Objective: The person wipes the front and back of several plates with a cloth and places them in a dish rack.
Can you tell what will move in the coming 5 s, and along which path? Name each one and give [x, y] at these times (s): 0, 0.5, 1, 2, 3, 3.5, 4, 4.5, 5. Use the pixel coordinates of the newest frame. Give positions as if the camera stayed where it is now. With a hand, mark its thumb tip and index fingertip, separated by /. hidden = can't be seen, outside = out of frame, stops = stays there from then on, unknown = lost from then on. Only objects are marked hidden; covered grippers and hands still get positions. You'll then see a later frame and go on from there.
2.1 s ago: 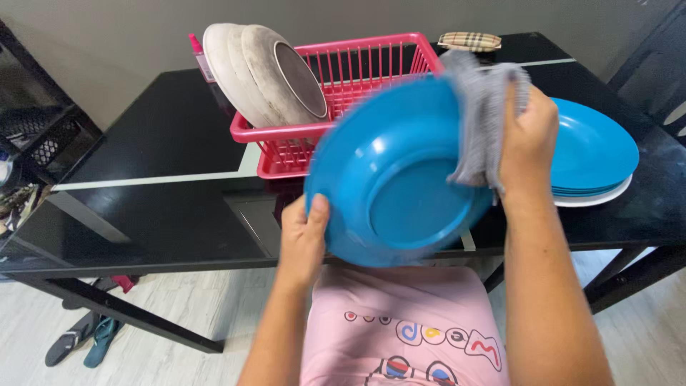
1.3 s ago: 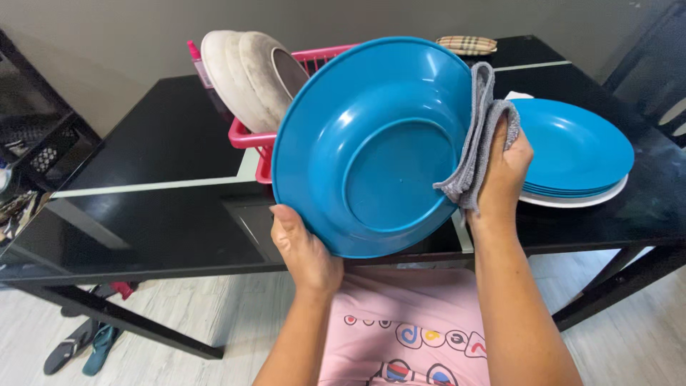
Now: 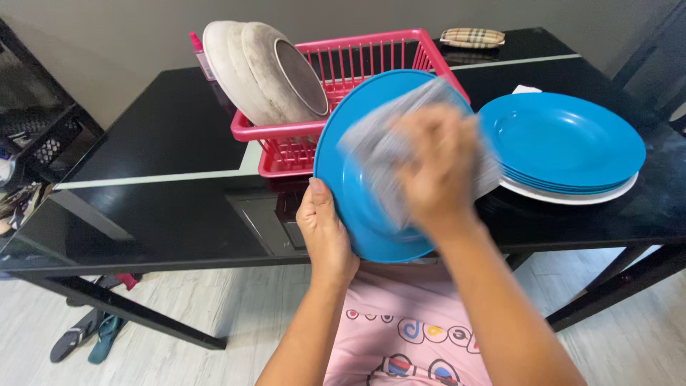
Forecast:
blue plastic plate: [388, 166] [380, 151] [294, 50] [303, 75] stops
blue plastic plate: [561, 139] [561, 139] [561, 139] [561, 139] [561, 139] [580, 128] [610, 97] [447, 166] [446, 193]
grey cloth: [407, 145] [440, 134] [440, 162] [405, 183] [383, 186] [387, 187] [485, 176] [629, 160] [450, 143]
left hand: [312, 181]/[345, 177] [308, 170]/[339, 165] outside [365, 71]/[348, 74] [525, 143]/[496, 109] [502, 124]/[486, 98] [439, 113]/[454, 104] [348, 166]/[373, 155] [358, 175]/[389, 170]
right hand: [382, 158]/[395, 122] [436, 133]/[456, 119] [441, 153]/[458, 142] [400, 176]/[407, 159] [395, 197]/[394, 177] [396, 195]/[396, 173] [447, 159]/[457, 131] [583, 182]/[611, 156] [415, 150]/[424, 102]

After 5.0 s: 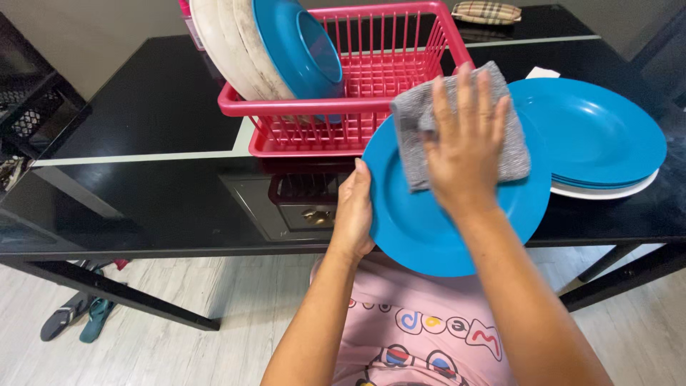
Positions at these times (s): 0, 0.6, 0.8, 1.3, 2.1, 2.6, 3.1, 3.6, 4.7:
blue plastic plate: [456, 184] [446, 173] [444, 179] [443, 170] [460, 182] [463, 194] [464, 200] [466, 204] [416, 169]
grey cloth: [459, 129] [414, 146] [452, 119] [496, 173] [413, 133] [438, 114] [462, 101] [465, 101] [432, 139]
left hand: [358, 160]/[391, 154] [346, 166]/[378, 156] [351, 164]/[385, 157] [345, 165]/[381, 160] [364, 186]/[384, 204] [397, 190]/[405, 177] [398, 196]/[403, 177] [401, 190]/[407, 175] [313, 171]/[343, 157]
right hand: [421, 134]/[434, 82] [383, 178]/[367, 132] [414, 119]/[435, 71] [446, 191]/[467, 139] [380, 157]/[368, 132] [404, 124]/[432, 114] [448, 86]/[476, 83] [441, 89]/[469, 88] [376, 168]/[383, 114]

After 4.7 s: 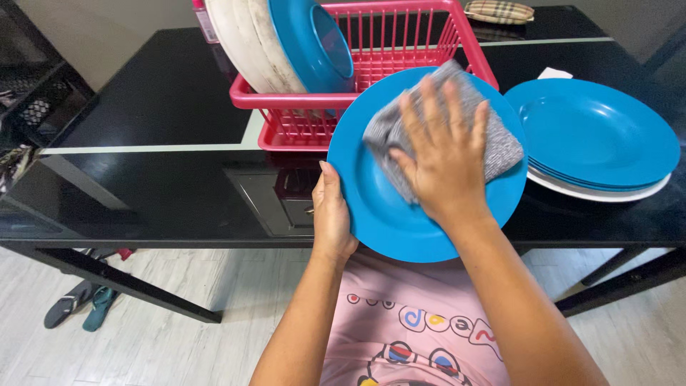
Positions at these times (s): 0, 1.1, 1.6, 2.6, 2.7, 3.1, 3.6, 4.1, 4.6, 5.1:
blue plastic plate: [427, 164] [456, 199] [469, 212] [429, 175] [426, 175] [429, 173] [420, 165] [399, 185] [414, 233] [454, 262]
grey cloth: [444, 133] [472, 119] [480, 127] [520, 145] [518, 168] [460, 137] [482, 158] [441, 238] [420, 284] [435, 244]
left hand: [321, 164]/[352, 151] [356, 196]/[383, 201] [397, 200]/[401, 191] [344, 183]/[361, 166] [342, 180]/[358, 166] [332, 172]/[359, 158] [318, 181]/[350, 160] [286, 204]/[322, 180] [308, 244]/[348, 228] [352, 260]/[385, 252]
right hand: [386, 162]/[394, 107] [418, 135]/[447, 66] [455, 96]/[478, 105] [522, 123]/[539, 127] [513, 154]/[538, 142] [448, 157]/[464, 109] [433, 195]/[435, 140] [396, 286]/[395, 229] [383, 327]/[381, 271] [390, 262]/[395, 217]

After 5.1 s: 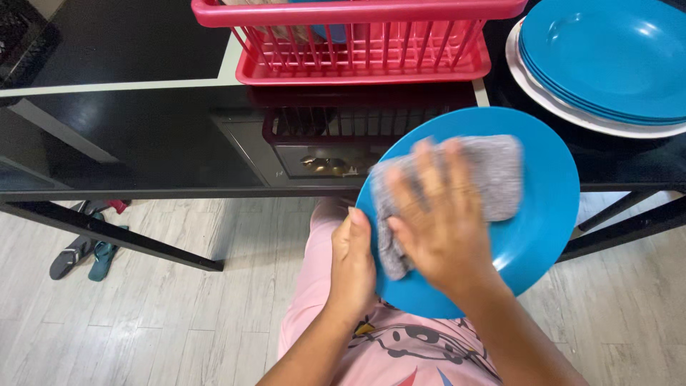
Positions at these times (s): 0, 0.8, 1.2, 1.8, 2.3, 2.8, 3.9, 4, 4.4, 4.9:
blue plastic plate: [467, 212] [458, 214] [408, 173] [409, 166] [448, 218] [466, 189] [429, 175] [449, 186] [382, 157] [428, 206]
grey cloth: [448, 193] [447, 178] [428, 204] [488, 179] [525, 162] [416, 171] [491, 118] [458, 124] [492, 151] [515, 154]
left hand: [353, 211]/[389, 202] [349, 211]/[392, 205] [299, 195]/[346, 190] [290, 195]/[339, 177] [330, 193]/[356, 166] [333, 203]/[376, 189] [303, 200]/[345, 177] [314, 199]/[358, 180] [258, 199]/[302, 165] [332, 187]/[361, 178]
right hand: [394, 213]/[403, 162] [399, 194]/[388, 157] [391, 236]/[380, 191] [420, 206]/[419, 161] [515, 146]/[529, 91] [370, 219]/[355, 178] [416, 158]/[438, 96] [388, 184]/[399, 121] [439, 205]/[451, 153] [507, 149]/[520, 104]

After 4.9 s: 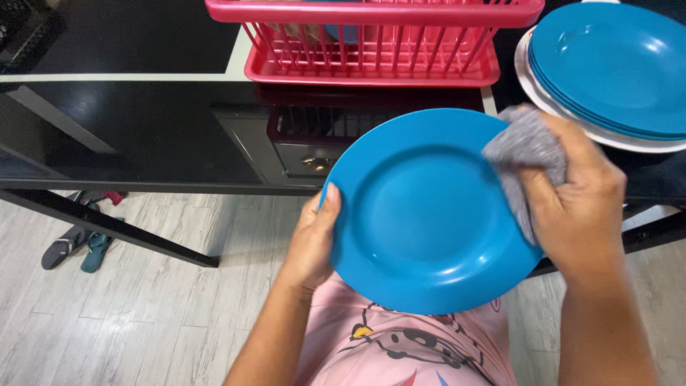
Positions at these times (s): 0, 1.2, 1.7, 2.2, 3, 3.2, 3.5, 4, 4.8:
blue plastic plate: [434, 211] [397, 162] [396, 157] [462, 156] [500, 131] [481, 154] [447, 197] [453, 202] [446, 229]
grey cloth: [525, 163] [445, 186] [430, 207] [584, 164] outside [575, 194] [501, 134] [522, 130] [445, 165]
left hand: [338, 189]/[366, 181] [281, 207]/[328, 182] [272, 197]/[314, 171] [343, 225]/[310, 163] [440, 258]/[447, 237] [357, 209]/[386, 226] [350, 223]/[392, 239] [336, 217]/[370, 243] [403, 214]/[406, 201]
right hand: [517, 157]/[532, 113] [405, 238]/[413, 170] [397, 252]/[396, 191] [550, 156]/[608, 104] outside [498, 251]/[555, 166] [461, 156]/[518, 54] [487, 140]/[500, 39] [440, 173]/[471, 111]

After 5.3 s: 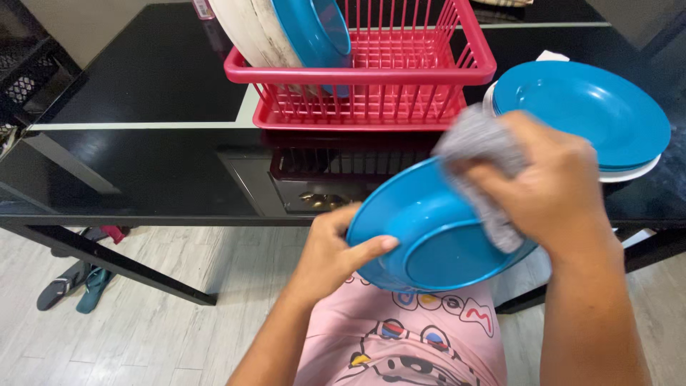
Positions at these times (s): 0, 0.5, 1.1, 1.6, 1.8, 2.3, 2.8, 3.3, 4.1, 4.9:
blue plastic plate: [442, 225] [428, 207] [429, 200] [437, 237] [431, 207] [434, 237] [440, 196] [441, 204] [430, 199] [407, 146]
grey cloth: [480, 166] [523, 155] [545, 164] [469, 189] [543, 154] [477, 192] [560, 173] [566, 173] [547, 189] [407, 201]
left hand: [388, 241]/[384, 225] [345, 214]/[357, 210] [334, 236]/[358, 224] [384, 201]/[367, 225] [351, 205]/[350, 235] [379, 214]/[377, 219] [323, 215]/[347, 203] [356, 212]/[364, 232] [323, 215]/[353, 218] [309, 190]/[348, 184]
right hand: [473, 150]/[485, 126] [496, 138]/[514, 126] [528, 148]/[532, 138] [452, 200]/[481, 156] [497, 154]/[517, 146] [473, 193]/[493, 164] [553, 162]/[556, 148] [541, 159]/[543, 157] [535, 171]/[530, 172] [376, 239]/[364, 188]

